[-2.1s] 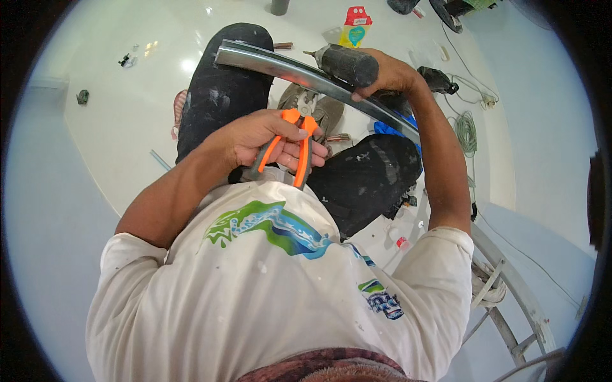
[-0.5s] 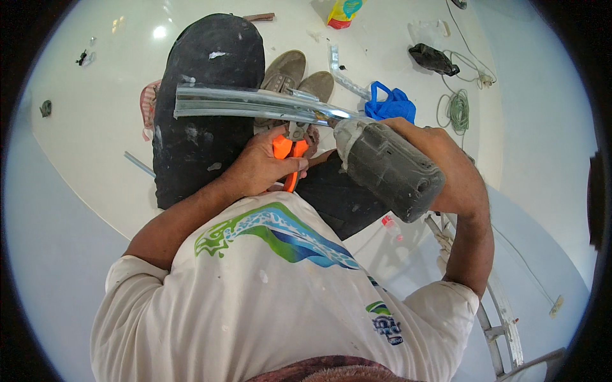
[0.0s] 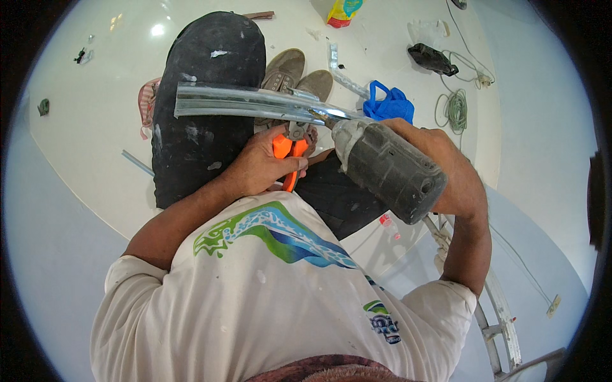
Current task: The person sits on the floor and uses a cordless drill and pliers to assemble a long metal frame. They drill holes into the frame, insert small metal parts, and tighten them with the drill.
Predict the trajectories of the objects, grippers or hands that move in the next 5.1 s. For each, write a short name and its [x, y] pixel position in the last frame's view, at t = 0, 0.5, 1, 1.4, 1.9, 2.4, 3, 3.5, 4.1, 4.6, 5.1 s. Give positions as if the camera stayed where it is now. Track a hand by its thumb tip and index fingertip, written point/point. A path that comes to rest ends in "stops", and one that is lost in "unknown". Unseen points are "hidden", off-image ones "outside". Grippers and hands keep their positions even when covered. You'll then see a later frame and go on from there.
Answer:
cordless drill: [387, 168] [382, 175] [381, 171] [382, 171] [384, 164] [389, 170] [386, 168] [387, 162] [447, 234] hidden hidden
long metal rail: [311, 107] [310, 108] [310, 110] [310, 110] [310, 110] [313, 113] [317, 109] [316, 109] [329, 113] [328, 116] [339, 114]
left hand: [304, 161]/[307, 147] [304, 162]/[306, 145] [304, 162]/[305, 146] [306, 164]/[306, 148] [306, 163]/[308, 146] [304, 162]/[304, 141] [308, 163]/[309, 145] [307, 161]/[309, 145] [295, 160]/[298, 137] [295, 157]/[291, 139] [306, 173]/[300, 156]
right hand: [382, 194]/[373, 133] [381, 188]/[365, 133] [393, 181]/[365, 126] [389, 180]/[364, 127] [384, 181]/[366, 127] [355, 198]/[356, 164] [384, 172]/[370, 126] [389, 175]/[369, 121] [423, 230]/[439, 222] [316, 208]/[326, 209] [300, 205]/[309, 206]

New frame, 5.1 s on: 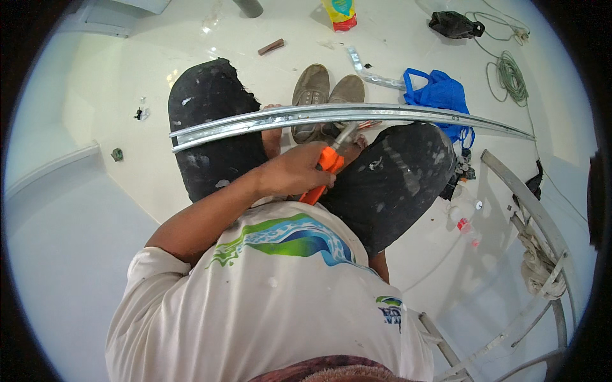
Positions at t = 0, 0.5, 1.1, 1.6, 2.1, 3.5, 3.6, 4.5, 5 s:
orange-handled pliers: [330, 162] [442, 215] [414, 238] [394, 220] [410, 224] stops
long metal rail: [354, 113] [354, 113] [416, 112] [381, 90] [417, 94] [395, 69] [358, 82] [341, 119] [356, 111]
left hand: [331, 179]/[328, 164] [414, 216]/[445, 198] [275, 118]/[301, 91] [280, 124]/[306, 85] [283, 115]/[292, 90] [307, 80]/[327, 58] [284, 102]/[301, 76] [287, 131]/[308, 106] [287, 195]/[302, 173]
right hand: [373, 221]/[383, 222] [447, 224]/[471, 199] [415, 204]/[416, 206] [409, 201]/[416, 208] [439, 174]/[442, 178] [304, 164]/[303, 134] [399, 165]/[435, 122] [451, 161]/[464, 138] [455, 165]/[475, 136]

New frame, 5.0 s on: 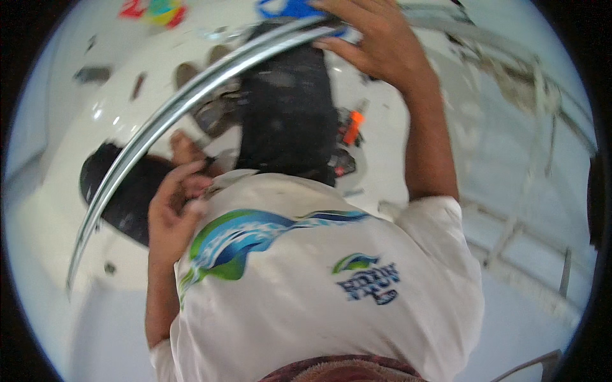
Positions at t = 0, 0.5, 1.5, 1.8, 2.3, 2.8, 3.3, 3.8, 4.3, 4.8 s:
orange-handled pliers: [355, 125] [354, 123] [266, 156] [250, 155] [241, 150] [244, 142] [242, 146] [244, 149] [241, 145] [233, 147]
long metal rail: [206, 81] [238, 60] [220, 84] [212, 85] [211, 86] [214, 91] [220, 99] [221, 96] [220, 91] [207, 84]
left hand: [192, 200]/[198, 170] [128, 188]/[162, 139] [162, 120]/[180, 108] [161, 117]/[176, 103] [163, 118]/[181, 102] [165, 120]/[186, 96] [183, 117]/[227, 101] [181, 118]/[223, 100] [248, 137]/[256, 115] [249, 128]/[255, 124]
right hand: [328, 42]/[320, 0] [346, 118]/[357, 123] [272, 185]/[264, 176] [253, 178]/[243, 175] [239, 172]/[230, 170] [236, 162]/[228, 156] [234, 172]/[239, 156] [272, 177]/[272, 139] [268, 165]/[268, 139] [342, 152]/[359, 139]

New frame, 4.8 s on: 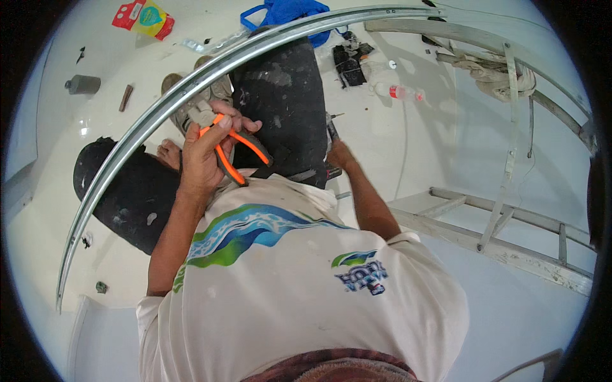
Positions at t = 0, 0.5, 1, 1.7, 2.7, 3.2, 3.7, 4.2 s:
cordless drill: [333, 148] [360, 137] [438, 111] [298, 61] [247, 77] [236, 73] [246, 71] [240, 65]
orange-handled pliers: [220, 137] [231, 129] [233, 129] [239, 123] [247, 123] stops
long metal rail: [196, 81] [205, 85] [196, 97] [195, 99] [194, 104] stops
left hand: [237, 116]/[242, 113] [240, 111]/[242, 112] [249, 108]/[251, 112] [255, 105]/[258, 112] [265, 113]/[262, 113] stops
right hand: [323, 153]/[339, 141] [320, 135]/[327, 132] [397, 141]/[404, 96] [313, 122]/[285, 62] [266, 93]/[206, 68] [250, 81]/[198, 62] [260, 66]/[204, 56] [254, 67]/[203, 56]

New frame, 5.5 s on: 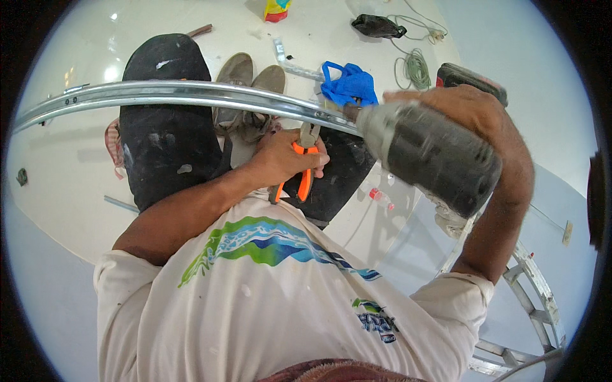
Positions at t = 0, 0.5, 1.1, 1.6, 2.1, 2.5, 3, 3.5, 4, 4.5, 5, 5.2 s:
cordless drill: [428, 155] [373, 116] [363, 89] [363, 93] [432, 162] [399, 156] [397, 154] [391, 152] [394, 144] [396, 141] [394, 123] [393, 125]
orange-handled pliers: [303, 155] [292, 154] [302, 163] [303, 152] [302, 156] [306, 157] [307, 158] [308, 158] [307, 161] [308, 165] [310, 165] [307, 159]
long metal rail: [277, 103] [276, 96] [279, 85] [286, 92] [286, 106] [287, 108] [286, 109] [281, 109] [280, 107] [283, 106] [282, 99] [286, 100]
left hand: [324, 161]/[320, 160] [310, 163]/[315, 153] [325, 159]/[323, 158] [325, 151]/[323, 148] [323, 156]/[319, 156] [327, 160]/[324, 156] [327, 161]/[324, 158] [326, 162]/[323, 159] [326, 163]/[321, 161] [323, 176]/[323, 163] [321, 184]/[316, 168] [322, 175]/[315, 157]
right hand: [413, 143]/[397, 99] [372, 134]/[384, 100] [365, 112]/[370, 87] [364, 116]/[372, 94] [420, 182]/[418, 141] [395, 179]/[386, 137] [392, 171]/[385, 130] [390, 155]/[376, 113] [394, 145]/[380, 111] [395, 154]/[381, 120] [410, 142]/[406, 105] [408, 147]/[404, 107]

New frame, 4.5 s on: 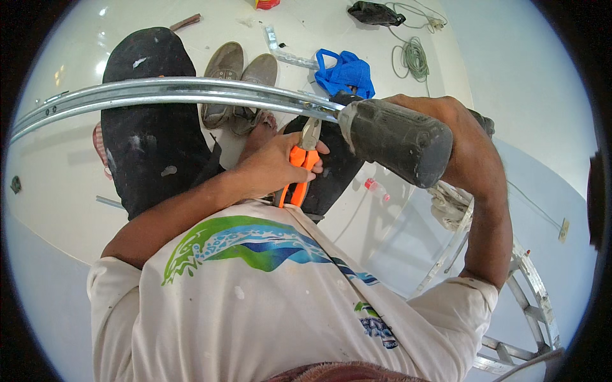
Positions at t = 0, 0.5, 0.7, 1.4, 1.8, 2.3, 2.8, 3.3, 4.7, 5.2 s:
cordless drill: [396, 139] [394, 120] [393, 122] [394, 134] [396, 129] [391, 136] [393, 130] [395, 129] [392, 120] [392, 144]
orange-handled pliers: [303, 160] [305, 161] [302, 154] [302, 152] [301, 151] [304, 151] [305, 153] [298, 153] [296, 146] [299, 150]
left hand: [318, 172]/[319, 158] [316, 180]/[312, 163] [318, 171]/[311, 152] [323, 168]/[312, 156] [320, 163]/[313, 149] [320, 162]/[316, 145] [326, 164]/[320, 155] [312, 159]/[311, 145] [313, 156]/[315, 142] [318, 158]/[315, 148]
right hand: [395, 153]/[381, 117] [410, 141]/[407, 101] [408, 146]/[406, 103] [398, 152]/[389, 111] [398, 154]/[384, 115] [393, 153]/[382, 125] [399, 144]/[387, 111] [403, 152]/[396, 111] [406, 145]/[397, 99] [393, 149]/[378, 115]

